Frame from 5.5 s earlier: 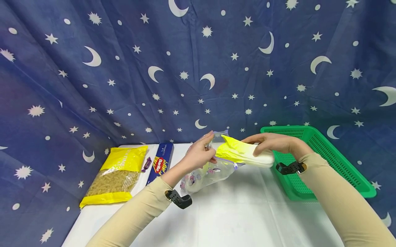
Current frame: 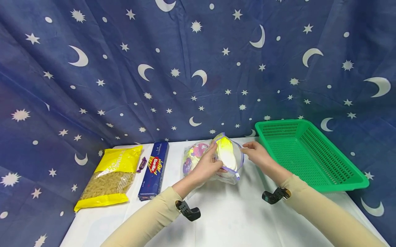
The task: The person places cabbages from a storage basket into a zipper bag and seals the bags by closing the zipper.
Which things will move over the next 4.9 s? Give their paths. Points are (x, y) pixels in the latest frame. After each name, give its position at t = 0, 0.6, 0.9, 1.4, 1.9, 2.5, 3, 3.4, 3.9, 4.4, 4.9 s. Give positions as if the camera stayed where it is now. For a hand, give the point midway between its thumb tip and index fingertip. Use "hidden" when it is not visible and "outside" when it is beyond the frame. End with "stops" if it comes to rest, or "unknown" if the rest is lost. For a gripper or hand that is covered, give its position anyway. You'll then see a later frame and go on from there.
yellow and white napa cabbage: (226, 154) (222, 152) (218, 150) (213, 147) (212, 144) (212, 144) (211, 150) (210, 153) stops
clear cartoon-printed zipper bag: (212, 161) (209, 161) (208, 160) (206, 159) (206, 157) (209, 155) stops
left hand: (219, 153) (214, 150) (208, 147) (201, 142) (198, 138) (198, 133) (196, 130) (196, 129) (199, 131) (198, 130) (196, 128)
right hand: (241, 148) (235, 155) (234, 151) (230, 145) (228, 138) (228, 131) (226, 129) (224, 126) (223, 127) (220, 131) (218, 150)

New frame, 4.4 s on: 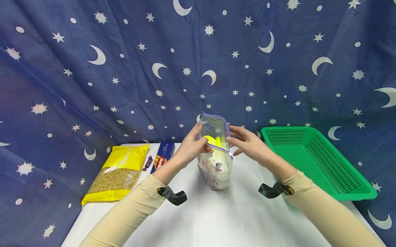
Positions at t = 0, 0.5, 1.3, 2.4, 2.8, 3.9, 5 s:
yellow and white napa cabbage: (217, 156) (216, 156) (213, 156) (216, 161) (214, 164) (216, 165) (218, 165)
left hand: (205, 131) (203, 128) (186, 123) (180, 136) (176, 139) (234, 132) (245, 135)
right hand: (226, 133) (223, 151) (230, 152) (244, 135) stops

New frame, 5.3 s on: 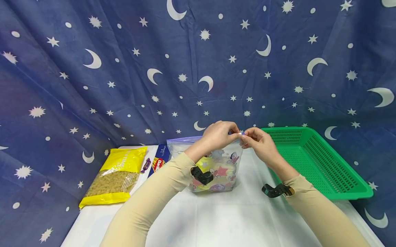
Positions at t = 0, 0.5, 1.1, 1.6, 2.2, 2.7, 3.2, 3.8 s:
left hand: (240, 136) (233, 137) (229, 138) (222, 138) (210, 138) (199, 138) (191, 139) (182, 140)

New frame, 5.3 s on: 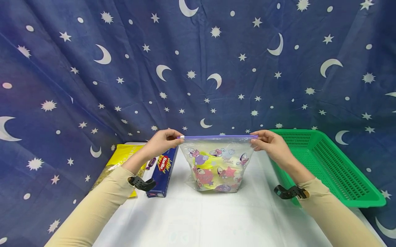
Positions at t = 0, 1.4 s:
yellow and white napa cabbage: (218, 165) (215, 142)
clear cartoon-printed zipper bag: (218, 163) (215, 143)
left hand: (183, 141) (185, 130)
right hand: (251, 139) (247, 126)

